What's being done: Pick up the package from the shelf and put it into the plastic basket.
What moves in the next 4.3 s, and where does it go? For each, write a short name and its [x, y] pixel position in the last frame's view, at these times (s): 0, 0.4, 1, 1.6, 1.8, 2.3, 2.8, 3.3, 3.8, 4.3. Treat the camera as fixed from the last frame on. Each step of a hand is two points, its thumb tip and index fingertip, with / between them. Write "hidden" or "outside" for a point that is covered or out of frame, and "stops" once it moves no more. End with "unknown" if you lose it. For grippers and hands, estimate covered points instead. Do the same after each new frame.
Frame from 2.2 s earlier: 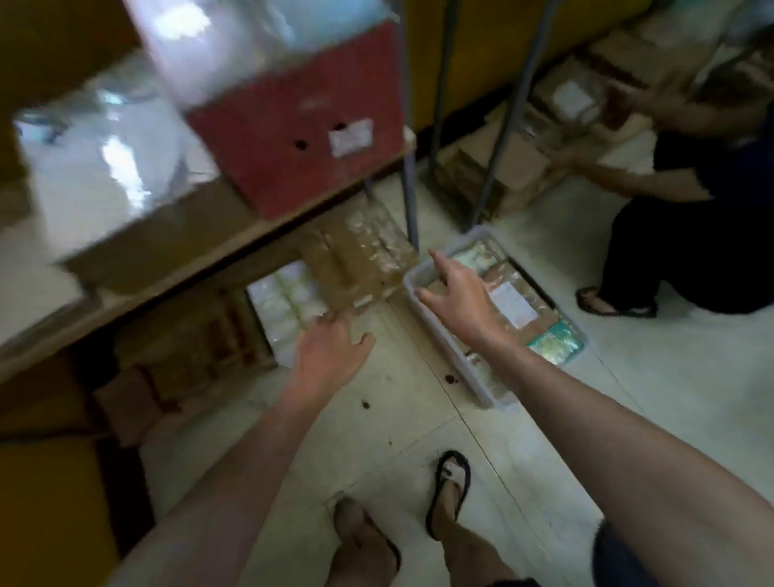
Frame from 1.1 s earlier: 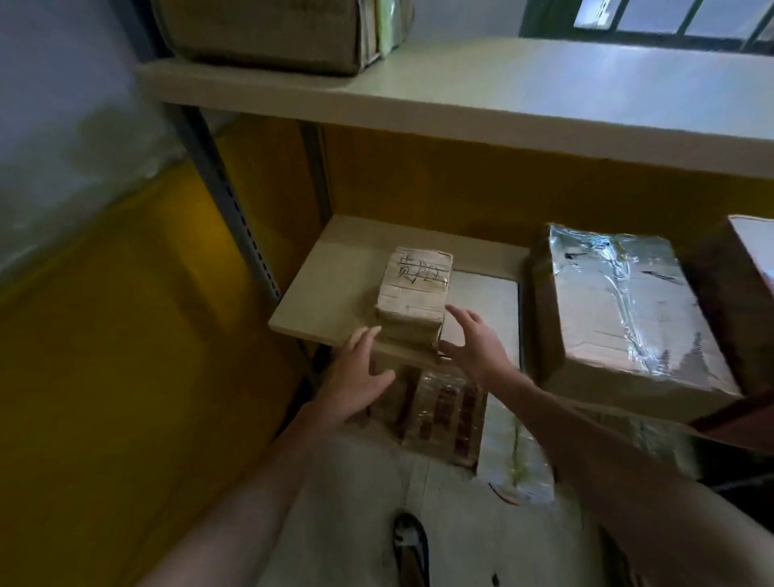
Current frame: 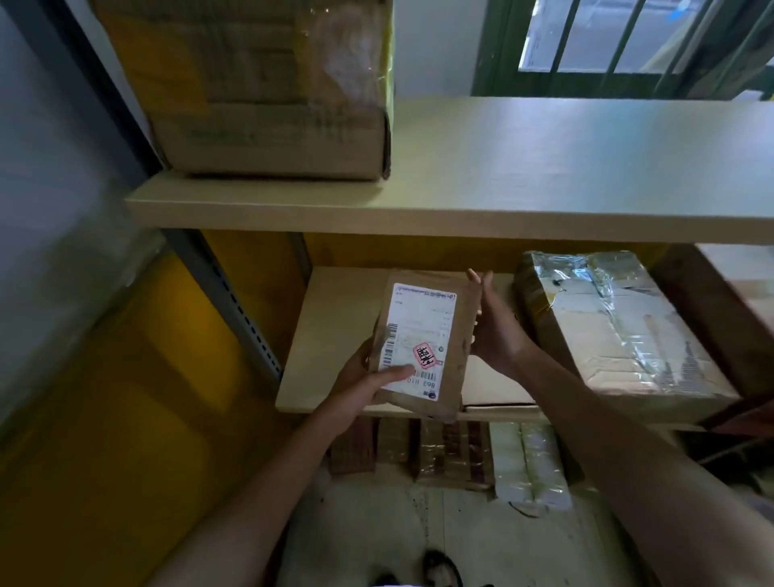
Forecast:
small brown cardboard box with white label: [423, 343] [478, 371] outside outside outside outside [749, 532] stops
left hand: [419, 372]/[402, 341] [470, 401]/[461, 376] outside outside outside [761, 562]/[746, 521] [750, 558]/[736, 527] outside/[766, 543] outside [578, 445]/[544, 400]
right hand: [481, 272]/[450, 271] [546, 325]/[513, 324] outside outside outside outside [765, 539]/outside outside outside [682, 424]/[676, 373]

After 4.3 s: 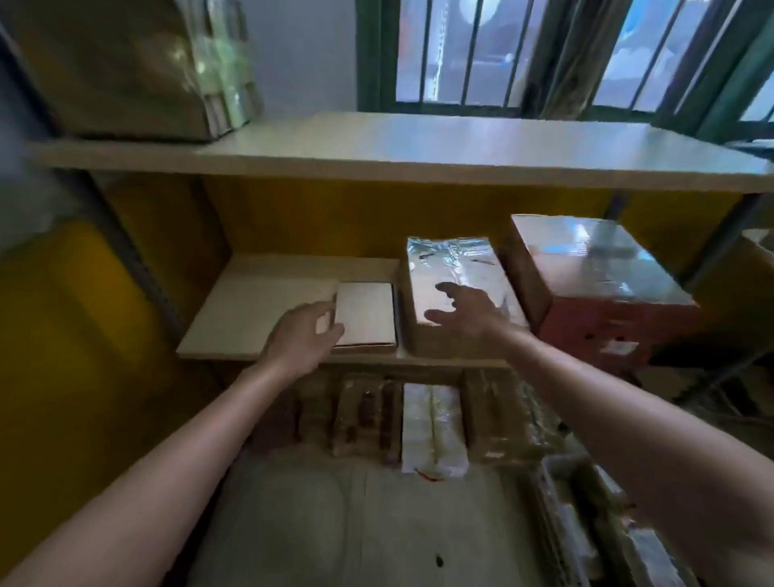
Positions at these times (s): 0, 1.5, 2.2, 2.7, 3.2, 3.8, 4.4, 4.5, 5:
flat brown cardboard mailer box: [365, 315] [323, 293] [423, 367] [625, 479] [723, 545] [691, 563] [697, 550] stops
left hand: [342, 318]/[334, 298] [296, 303]/[295, 289] [393, 368]/[392, 350] [571, 476]/[560, 455] [656, 517]/[659, 497] [634, 528]/[639, 518] [634, 532]/[632, 519] [635, 523]/[634, 510] [622, 464]/[624, 451]
right hand: [423, 309]/[436, 285] [353, 271]/[364, 246] [466, 367]/[476, 357] [675, 527]/[696, 538] outside outside outside [709, 576]/[714, 576] [690, 469]/[708, 462]

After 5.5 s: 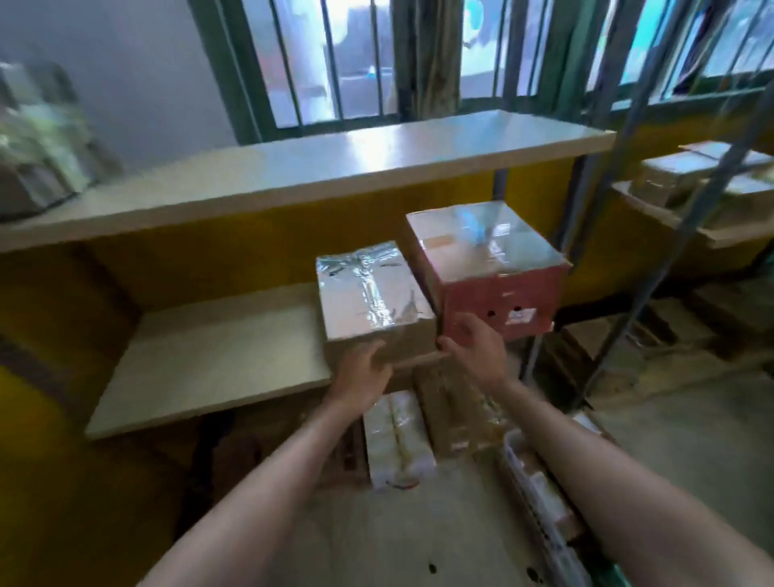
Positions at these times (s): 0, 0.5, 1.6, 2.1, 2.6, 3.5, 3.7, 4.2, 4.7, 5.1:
large taped brown box with blue sticker: [373, 303] [373, 303] [267, 303] [261, 376] [302, 356] [207, 346] [171, 354] [165, 353] stops
left hand: [389, 364]/[385, 340] [339, 361]/[330, 331] [204, 346]/[152, 310] [143, 329]/[135, 339] [210, 402]/[198, 383] [148, 404]/[138, 389] [115, 419]/[100, 402] [217, 345]/[215, 321] [433, 289]/[425, 261] [457, 297]/[444, 270]
right hand: [442, 341]/[451, 321] [394, 337]/[402, 302] [288, 269]/[299, 263] [235, 293]/[271, 246] [335, 283]/[364, 278] [224, 349]/[240, 320] [185, 351]/[204, 326] [291, 295]/[303, 282] [483, 252]/[495, 232] [518, 283]/[539, 248]

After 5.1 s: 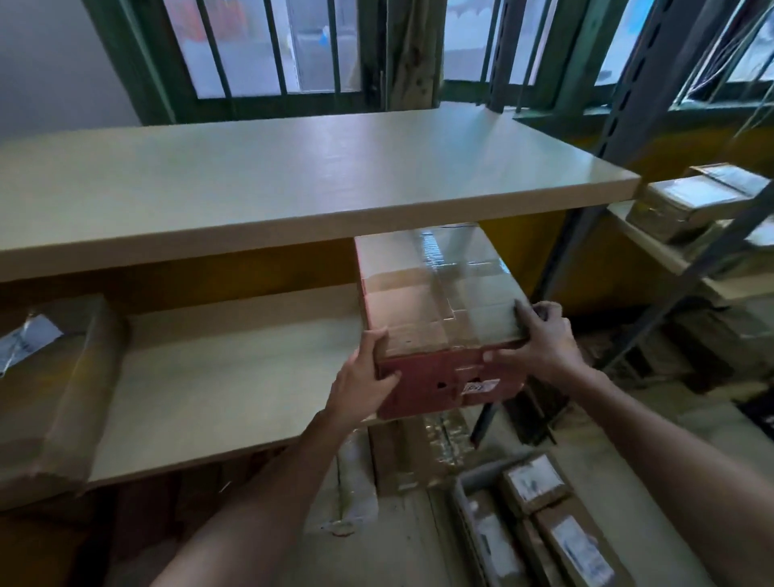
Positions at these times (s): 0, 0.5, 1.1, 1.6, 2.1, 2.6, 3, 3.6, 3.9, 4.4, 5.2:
large red-sided cardboard box: [441, 317] [410, 329] [312, 382] [192, 586] [231, 522] [243, 381] [191, 341] [207, 335] [207, 335] hidden hidden
pink box with shipping label: [137, 517] [137, 517] [137, 517] [137, 517] [137, 517] [137, 517] [137, 517] [137, 517] [137, 517] [137, 517] [116, 556]
left hand: [400, 370]/[386, 330] [351, 452]/[294, 366] [259, 483]/[216, 423] [59, 528]/[48, 466] outside [166, 465]/[106, 419] [91, 434]/[33, 392] outside outside outside/[75, 576] outside/[80, 558]
right hand: [483, 354]/[515, 302] [459, 346]/[468, 305] [407, 341]/[410, 277] [278, 499]/[307, 368] [301, 379]/[342, 337] [289, 347]/[320, 303] [225, 301]/[253, 296] [20, 542]/[31, 499] [80, 579]/[97, 544] [139, 559]/[142, 524] [112, 547]/[110, 530]

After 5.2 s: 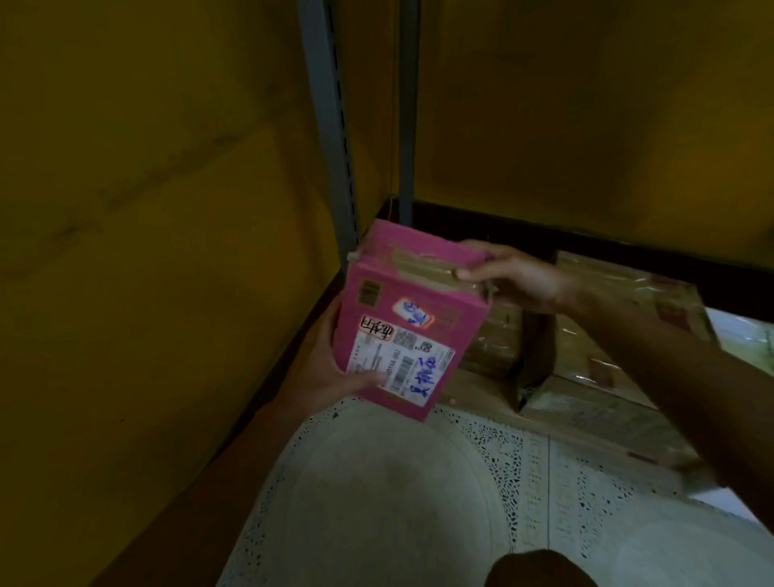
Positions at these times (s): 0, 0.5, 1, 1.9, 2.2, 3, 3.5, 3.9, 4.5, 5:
pink box with shipping label: [409, 320] [435, 313] [743, 327] outside outside outside outside outside outside outside
left hand: [391, 374]/[351, 297] [410, 324]/[392, 282] [707, 356]/[681, 299] outside outside outside outside outside outside outside
right hand: [452, 277]/[437, 258] [474, 264]/[486, 237] outside unknown

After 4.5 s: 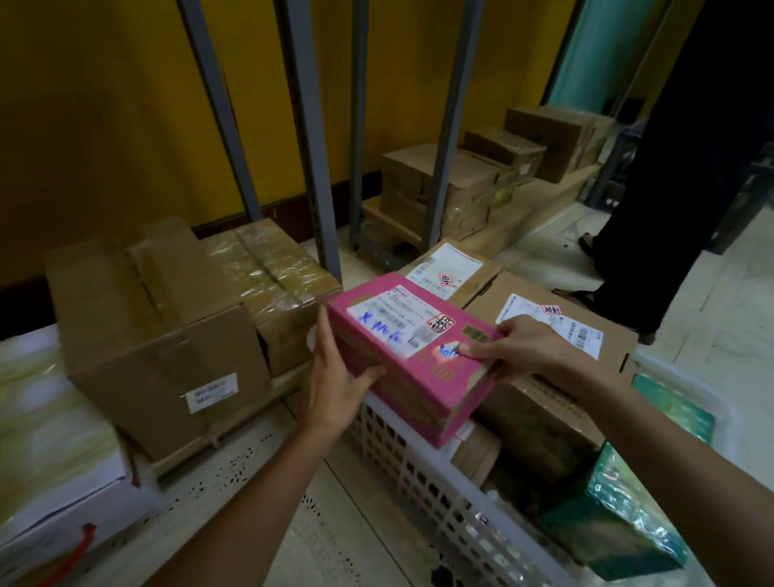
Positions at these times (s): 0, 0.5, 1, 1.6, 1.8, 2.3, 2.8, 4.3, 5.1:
pink box with shipping label: [411, 351] [402, 364] [405, 378] stops
small tape-wrapped brown parcel: outside outside outside outside outside outside hidden [473, 352] [532, 451]
left hand: [389, 365]/[326, 300] [387, 387]/[372, 339] [373, 391]/[375, 359] outside outside outside unknown
right hand: [451, 352]/[472, 352] [435, 364]/[451, 308] [434, 375]/[440, 321] outside outside outside unknown

